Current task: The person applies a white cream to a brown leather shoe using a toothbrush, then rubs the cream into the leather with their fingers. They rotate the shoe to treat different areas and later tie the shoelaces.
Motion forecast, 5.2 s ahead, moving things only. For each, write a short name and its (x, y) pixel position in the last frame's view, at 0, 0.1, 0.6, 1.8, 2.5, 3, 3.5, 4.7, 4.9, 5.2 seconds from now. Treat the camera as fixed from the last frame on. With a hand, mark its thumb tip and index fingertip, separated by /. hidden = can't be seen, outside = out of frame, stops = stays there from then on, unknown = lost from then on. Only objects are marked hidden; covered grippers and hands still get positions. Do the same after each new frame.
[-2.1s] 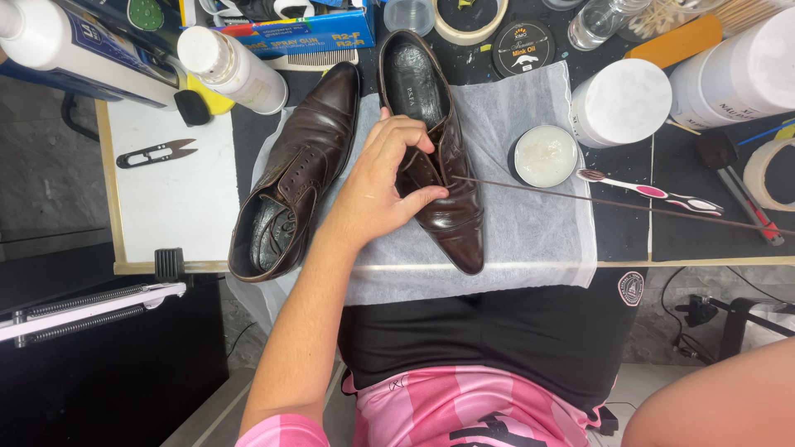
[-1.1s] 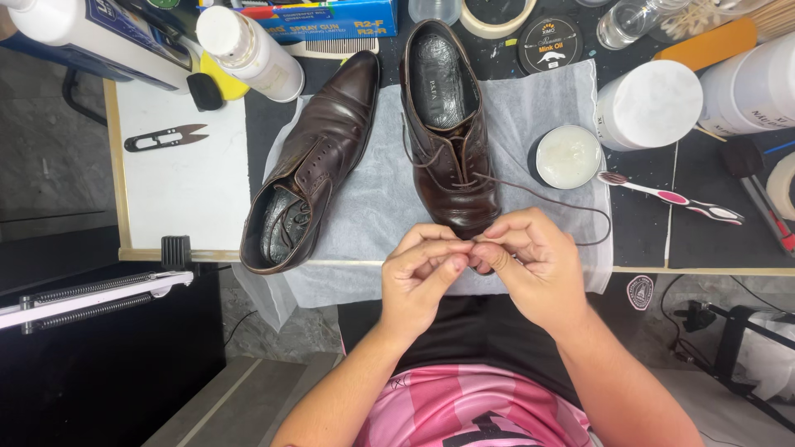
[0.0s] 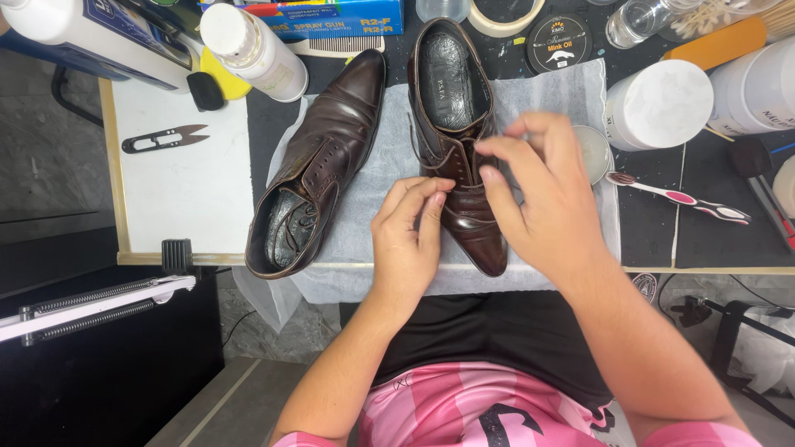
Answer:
brown leather shoe: (458, 144) (455, 144) (454, 142) (457, 144) (462, 149) (464, 151) (466, 152) (474, 150) stops
brown shoelace: (455, 181) (459, 185) (464, 184) (460, 177) (455, 178) (530, 146) (594, 166) (483, 180) (485, 174) (481, 164)
left hand: (441, 195)/(445, 185) (444, 194)/(445, 178) (458, 189)/(448, 181) (455, 189)/(447, 144) (445, 192)/(445, 153) (437, 186)/(448, 148) (436, 184)/(449, 147) (463, 158)/(467, 150) (473, 180)/(472, 146) (484, 186)/(478, 127)
right hand: (490, 172)/(488, 151) (482, 163)/(474, 140) (478, 161)/(469, 147) (477, 190)/(468, 171) (472, 185)/(468, 172) (761, 45)/(740, 36) (729, 117)/(748, 95) (490, 168)/(501, 166) (491, 168)/(498, 156) (492, 152)/(497, 140)

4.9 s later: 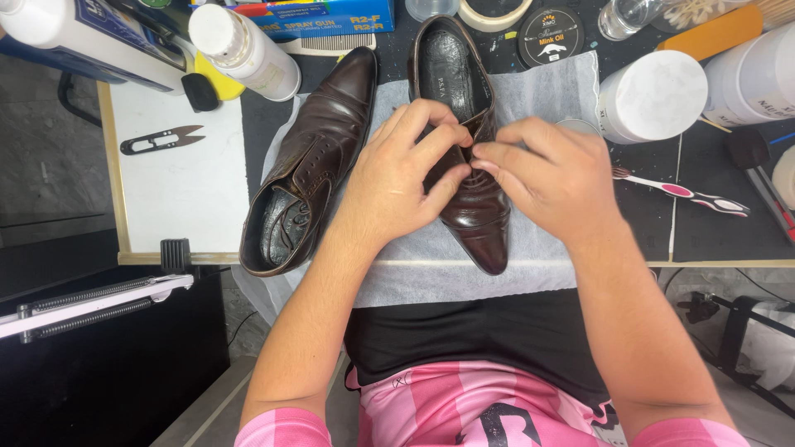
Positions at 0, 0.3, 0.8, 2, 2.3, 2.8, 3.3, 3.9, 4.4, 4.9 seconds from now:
brown shoelace: (473, 168) (470, 158) (472, 148) (480, 161) (483, 139) (472, 138) (476, 140) (501, 177) (370, 125) (467, 145)
left hand: (462, 174)/(459, 140) (474, 181)/(465, 121) (473, 168)/(459, 135) (471, 192)/(466, 153) (474, 188)/(473, 175) (457, 178)/(458, 170) (451, 189)/(459, 164) (503, 176)/(510, 137) (84, 70)/(122, 57) (463, 127)/(466, 117)
right hand: (480, 162)/(486, 150) (480, 146)/(485, 133) (477, 146)/(482, 133) (486, 138)/(493, 130) (482, 134)/(486, 123) (482, 129)/(486, 125) (484, 124)/(492, 121) (523, 153)/(535, 133) (502, 160)/(502, 138) (486, 150)/(479, 141)

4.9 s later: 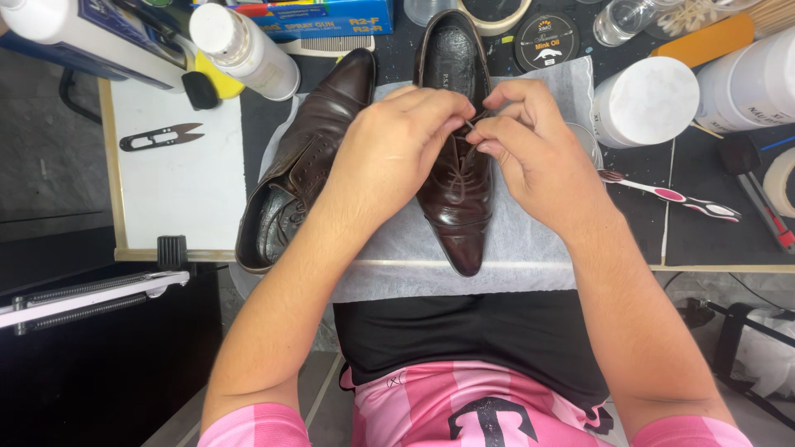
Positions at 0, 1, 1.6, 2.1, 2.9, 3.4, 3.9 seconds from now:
brown shoelace: (465, 139) (482, 142) (473, 167) (478, 164) (593, 184) (599, 183) hidden
left hand: (460, 121)/(463, 110) (452, 159)/(455, 144) (455, 167)/(454, 153) (455, 154)/(459, 145) (441, 130)/(453, 126) (439, 123)/(444, 125) (440, 130)/(449, 126)
right hand: (484, 145)/(477, 136) (494, 131)/(484, 124) (479, 172)/(484, 158) (494, 169)/(502, 163) outside outside unknown

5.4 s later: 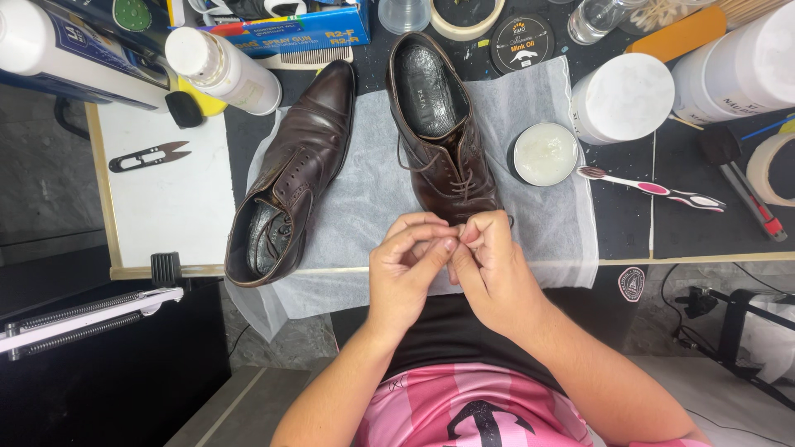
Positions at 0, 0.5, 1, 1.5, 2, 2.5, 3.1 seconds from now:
brown shoelace: (458, 186) (458, 188) (455, 184) (460, 187) (452, 181) (463, 177) (587, 135)
left hand: (449, 244)/(451, 233) (428, 201)/(430, 193) (450, 183)/(425, 183) (453, 182)/(446, 140) (453, 181)/(431, 159) (446, 185)/(439, 155) (435, 178)/(435, 160)
right hand: (457, 246)/(471, 236) (483, 197)/(476, 178) (468, 162)/(455, 147) (455, 159)/(455, 142) (464, 178)/(457, 170) (470, 137)/(475, 130) (748, 40)/(737, 38)

